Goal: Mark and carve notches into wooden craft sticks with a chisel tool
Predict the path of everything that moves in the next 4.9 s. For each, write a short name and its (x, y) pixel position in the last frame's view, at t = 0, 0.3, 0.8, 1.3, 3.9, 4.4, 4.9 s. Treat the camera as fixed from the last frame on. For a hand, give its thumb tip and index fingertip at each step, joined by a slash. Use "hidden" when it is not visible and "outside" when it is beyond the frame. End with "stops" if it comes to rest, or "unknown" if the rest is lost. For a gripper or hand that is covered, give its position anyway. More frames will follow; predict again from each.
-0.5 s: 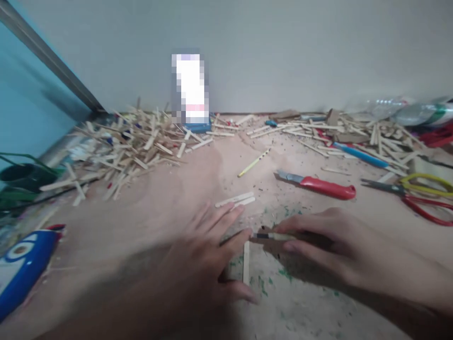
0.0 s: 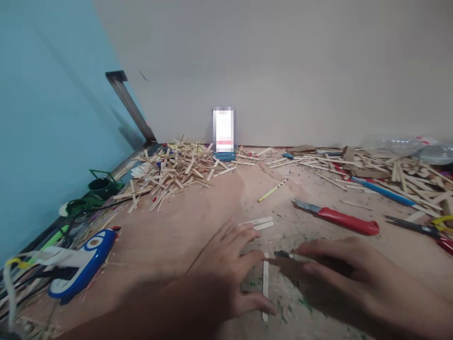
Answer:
wooden craft stick: (265, 285) (265, 285) (265, 285) (264, 286) (261, 281) (261, 265) (260, 266)
small chisel with pale handle: (302, 258) (302, 260) (305, 259) (298, 265) (291, 285) (300, 272) (294, 279)
left hand: (277, 319)/(262, 259) (261, 301)/(255, 261) (260, 297)/(251, 260) (263, 313)/(263, 255) (271, 303)/(267, 255) (269, 270)/(267, 296) (288, 293)/(265, 322)
right hand: (299, 258)/(287, 265) (299, 264)/(289, 267) (296, 259)/(290, 266) (294, 270)/(281, 273) (290, 291)/(278, 285) (293, 275)/(282, 266) (289, 287)/(270, 268)

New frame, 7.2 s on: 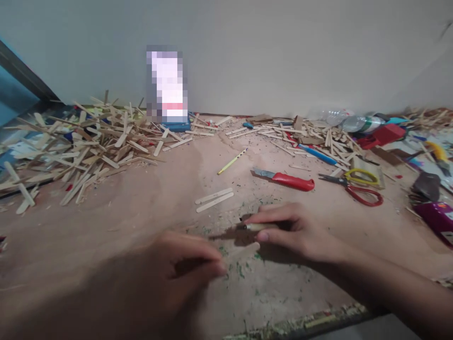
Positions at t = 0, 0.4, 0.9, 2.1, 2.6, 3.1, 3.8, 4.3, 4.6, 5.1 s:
wooden craft stick: (237, 259) (228, 261) (225, 261) (219, 281) (218, 280) (222, 280) (229, 273) (225, 279) stops
small chisel with pale handle: (262, 227) (261, 215) (254, 260) (245, 266) (239, 272) (232, 279) (224, 276) (230, 276) (231, 271) (233, 273)
left hand: (223, 262)/(205, 290) (217, 256)/(215, 269) (208, 253)/(207, 270) (194, 263)/(205, 282) (206, 251)/(201, 275) (204, 257)/(202, 272) (211, 253)/(206, 262) (211, 262)/(204, 270) stops
right hand: (249, 238)/(237, 229) (251, 223)/(245, 215) (255, 266)/(242, 266) (248, 272)/(239, 272) unknown

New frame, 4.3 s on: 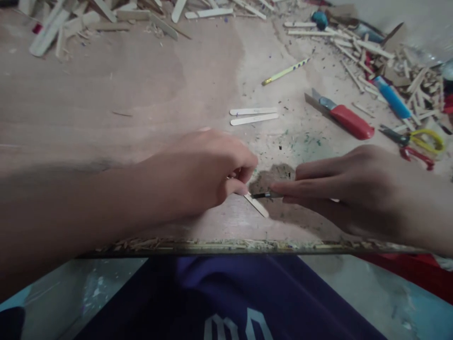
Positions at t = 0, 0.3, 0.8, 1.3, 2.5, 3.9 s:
small chisel with pale handle: (276, 195) (275, 193) (276, 195) (282, 198) (279, 204) (277, 200)
right hand: (288, 198)/(275, 211) (280, 199)/(269, 210) (281, 206)/(266, 206) (283, 203)/(275, 213) (283, 204)/(272, 214) (286, 200)/(268, 202)

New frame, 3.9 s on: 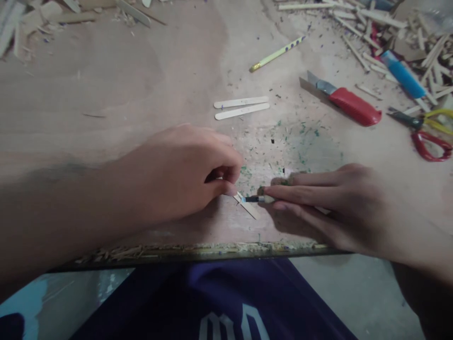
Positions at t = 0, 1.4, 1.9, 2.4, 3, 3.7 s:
wooden craft stick: (242, 201) (242, 201) (245, 202) (243, 201) (245, 182) (251, 188)
small chisel with pale handle: (269, 199) (270, 198) (263, 199) (263, 194) (291, 154) (285, 180)
left hand: (223, 179)/(219, 189) (223, 180)/(220, 188) (226, 180)/(221, 190) (225, 183)/(220, 191) (230, 163)/(225, 183) (239, 176)/(226, 191)
right hand: (278, 200)/(261, 202) (278, 204)/(263, 198) (303, 209)/(272, 214) (265, 201)/(283, 214) (295, 159)/(276, 153) (287, 184)/(270, 181)

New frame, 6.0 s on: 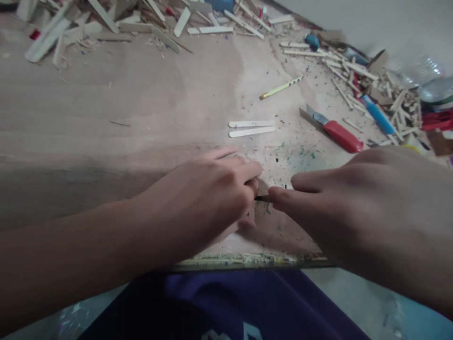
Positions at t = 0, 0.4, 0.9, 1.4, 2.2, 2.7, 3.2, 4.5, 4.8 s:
wooden craft stick: hidden (254, 210) (251, 207) (250, 204) (270, 185) (260, 194) stops
small chisel with pale handle: (268, 198) (276, 198) (273, 201) (277, 200) (298, 183) (293, 192) (290, 193) (283, 198) (279, 197)
right hand: (296, 207)/(297, 230) (286, 208)/(269, 204) (281, 206)/(273, 196) (287, 205)/(270, 197) (296, 185)/(274, 176) (299, 196)/(278, 195) (304, 195)/(282, 197) (292, 201)/(271, 194) (291, 201)/(272, 195)

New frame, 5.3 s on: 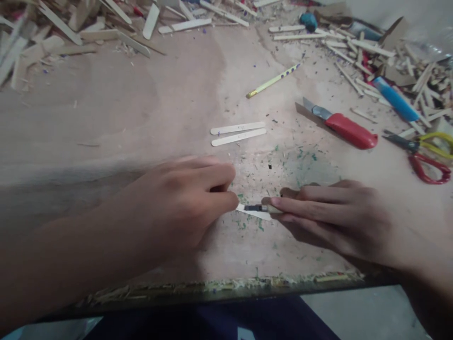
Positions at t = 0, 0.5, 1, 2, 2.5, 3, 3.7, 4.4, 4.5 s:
left hand: (218, 189)/(213, 217) (222, 190)/(220, 211) (221, 190)/(215, 218) (217, 192)/(212, 225) (218, 193)/(213, 223) (217, 194)/(209, 226) (216, 194)/(211, 224) (221, 190)/(213, 220) (222, 191)/(215, 218)
right hand: (285, 216)/(266, 207) (298, 213)/(274, 208) (292, 221)/(266, 210) (284, 220)/(251, 217) (285, 217)/(261, 209) (281, 217)/(259, 212) (282, 221)/(259, 212) (281, 222)/(261, 208) (280, 222)/(260, 207)

